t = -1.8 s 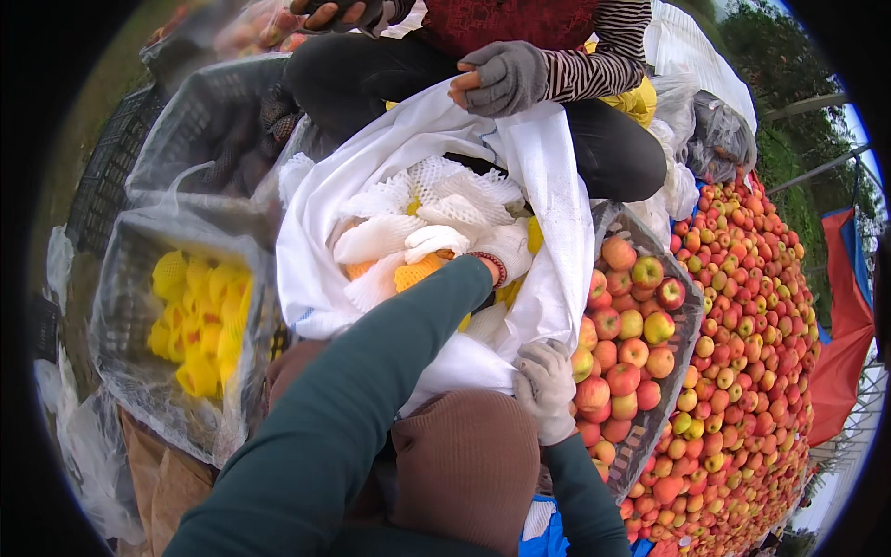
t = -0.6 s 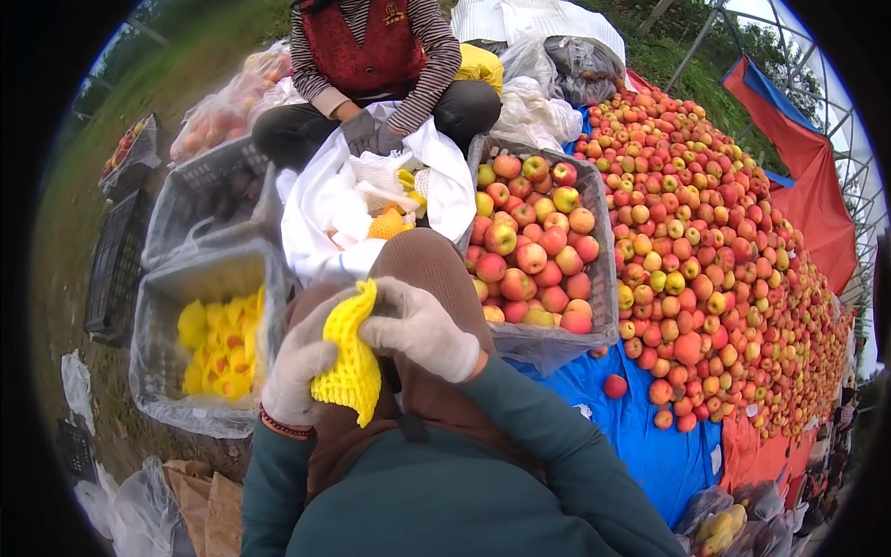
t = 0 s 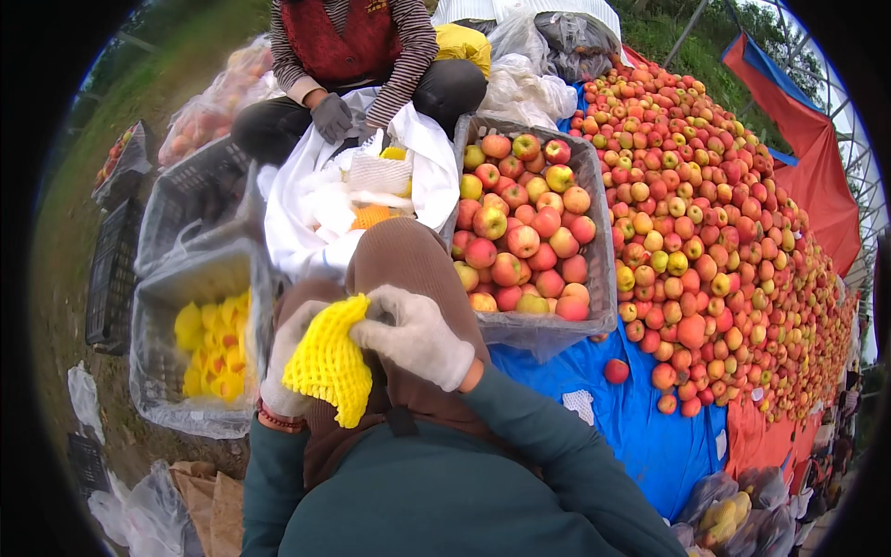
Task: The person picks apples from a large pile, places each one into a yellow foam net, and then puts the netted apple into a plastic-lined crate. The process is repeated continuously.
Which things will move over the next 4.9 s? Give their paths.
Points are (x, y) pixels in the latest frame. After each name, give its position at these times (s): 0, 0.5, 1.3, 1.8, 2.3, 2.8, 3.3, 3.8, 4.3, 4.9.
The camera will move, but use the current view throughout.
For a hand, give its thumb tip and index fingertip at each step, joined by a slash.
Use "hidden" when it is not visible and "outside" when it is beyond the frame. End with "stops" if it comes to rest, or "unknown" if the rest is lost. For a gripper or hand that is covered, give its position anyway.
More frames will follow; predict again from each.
yellow foam net: (331, 359) (395, 359) (358, 338) (326, 304) (282, 300) (337, 314) (269, 309) (241, 310) (252, 341) (252, 341)
red-green apple: hidden hidden hidden (541, 280) (329, 299) (355, 361) (273, 316) (234, 315) hidden hidden
left hand: (334, 325)/(341, 307) (312, 347)/(357, 313) (289, 348)/(328, 291) (287, 322)/(321, 276) (344, 331)/(313, 279) (245, 422)/(312, 324) (286, 319)/(268, 282) (235, 312)/(220, 294) (279, 357)/(278, 342) (350, 305)/(356, 292)
right hand: (363, 330)/(358, 315) (406, 277)/(397, 282) (517, 266)/(522, 257) (538, 273)/(537, 263) (356, 302)/(353, 262) (356, 327)/(338, 319) (305, 309)/(301, 296) (311, 263)/(304, 252) (551, 200)/(545, 193) (413, 217)/(414, 213)

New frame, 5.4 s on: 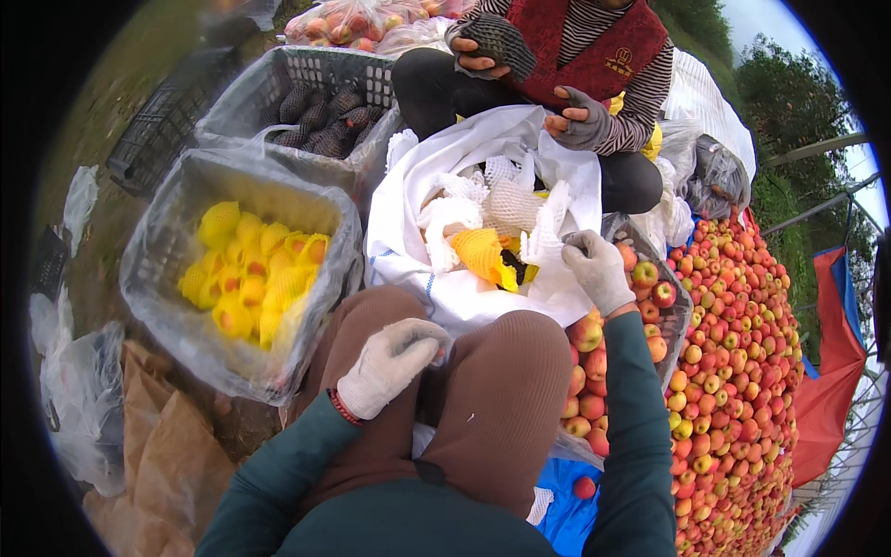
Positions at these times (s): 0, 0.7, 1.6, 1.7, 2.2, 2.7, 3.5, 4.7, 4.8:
yellow foam net: hidden hidden (471, 414) (501, 438) (434, 403) (450, 453) (480, 497) (393, 398) (376, 396)
red apple: hidden hidden hidden hidden hidden hidden hidden (457, 404) (438, 399)
left hand: (429, 348)/(444, 343) (360, 351)/(380, 343) (476, 388)/(500, 338) (477, 406)/(484, 365) (442, 389)/(450, 361) (355, 426)/(392, 413) (390, 500)/(454, 403) (471, 449)/(452, 389) (457, 447)/(432, 387)
right hand: (568, 249)/(567, 246) (516, 280)/(523, 269) (514, 351)/(513, 322) (529, 364)/(527, 346) (469, 389)/(453, 365) (519, 388)/(471, 367) (600, 378)/(596, 357) (505, 405)/(458, 379) (489, 401)/(447, 379)

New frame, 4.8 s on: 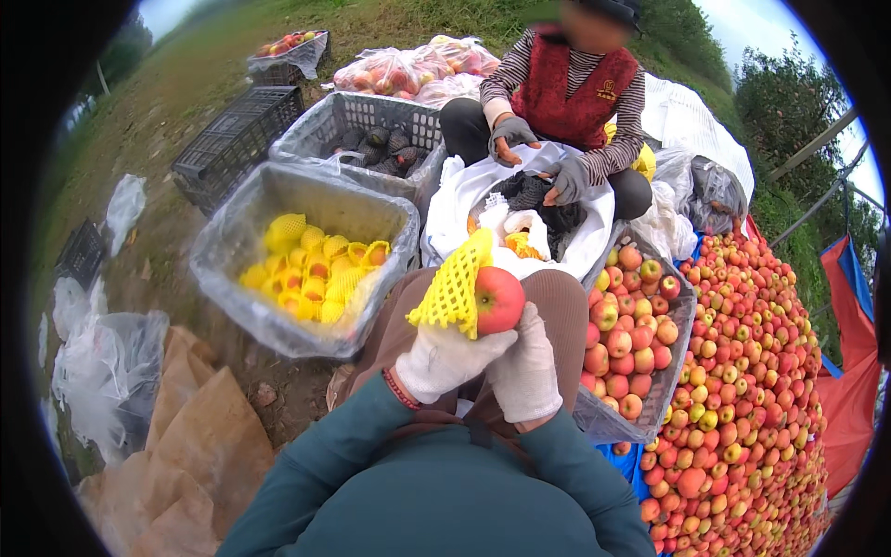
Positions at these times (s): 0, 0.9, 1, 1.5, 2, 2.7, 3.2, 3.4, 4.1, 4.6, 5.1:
yellow foam net: (454, 285) (492, 318) (473, 312) (365, 241) (350, 286) (350, 286) (350, 286) (350, 286) (350, 286) (350, 286) hidden
red apple: (494, 299) (465, 338) (453, 313) (363, 242) hidden hidden hidden hidden hidden hidden hidden
yellow foam net: hidden hidden hidden hidden hidden hidden hidden hidden (565, 220) (539, 237) (497, 307)
yellow foam net: hidden hidden hidden hidden hidden hidden hidden hidden (547, 232) (551, 241) (556, 251)
left hand: (509, 336)/(492, 277) (460, 341)/(465, 298) (465, 319)/(457, 273) (372, 241)/(363, 216) (345, 265)/(330, 237) (489, 316)/(502, 303) (487, 330)/(503, 324) (491, 328)/(504, 325) (491, 241)/(494, 220) (499, 218)/(510, 208) (491, 272)/(499, 266)
right hand: (530, 306)/(499, 294) (515, 334)/(528, 319) (487, 354)/(496, 343) (511, 281)/(515, 268) (617, 257)/(616, 252) (559, 287)/(561, 286) (543, 278)/(541, 268) (542, 276)/(538, 265) (575, 224)/(566, 212) (575, 217)/(579, 196) (545, 274)/(540, 258)

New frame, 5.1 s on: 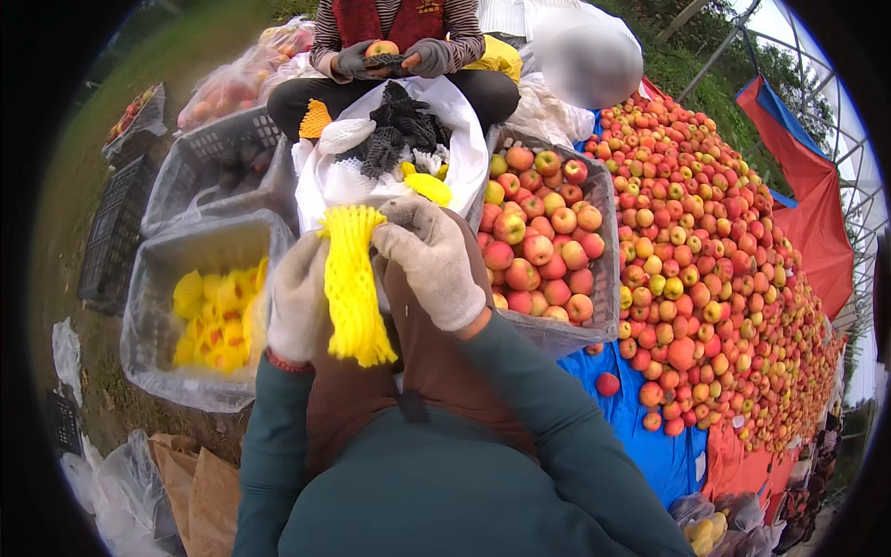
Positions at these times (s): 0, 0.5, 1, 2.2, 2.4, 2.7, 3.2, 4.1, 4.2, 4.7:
yellow foam net: (355, 285) (484, 314) (507, 317) (336, 289) (357, 314) (337, 323) (328, 323) (223, 290) (221, 280) (221, 280)
red apple: hidden hidden hidden (398, 294) (379, 293) (372, 304) (357, 344) hidden hidden hidden
left hand: (336, 252)/(345, 240) (371, 359)/(424, 304) (423, 378)/(470, 328) (374, 291)/(401, 257) (328, 290)/(372, 261) (300, 308)/(368, 275) (326, 370)/(345, 303) (240, 314)/(222, 294) (242, 305)/(227, 286) (333, 280)/(337, 248)
right hand: (385, 229)/(376, 213) (440, 232)/(418, 247) (413, 289)/(401, 289) (415, 324)/(411, 258) (456, 252)/(436, 229) (380, 328)/(359, 310) (406, 301)/(414, 282) (494, 172)/(494, 170) (461, 168)/(459, 162) (448, 184)/(445, 176)

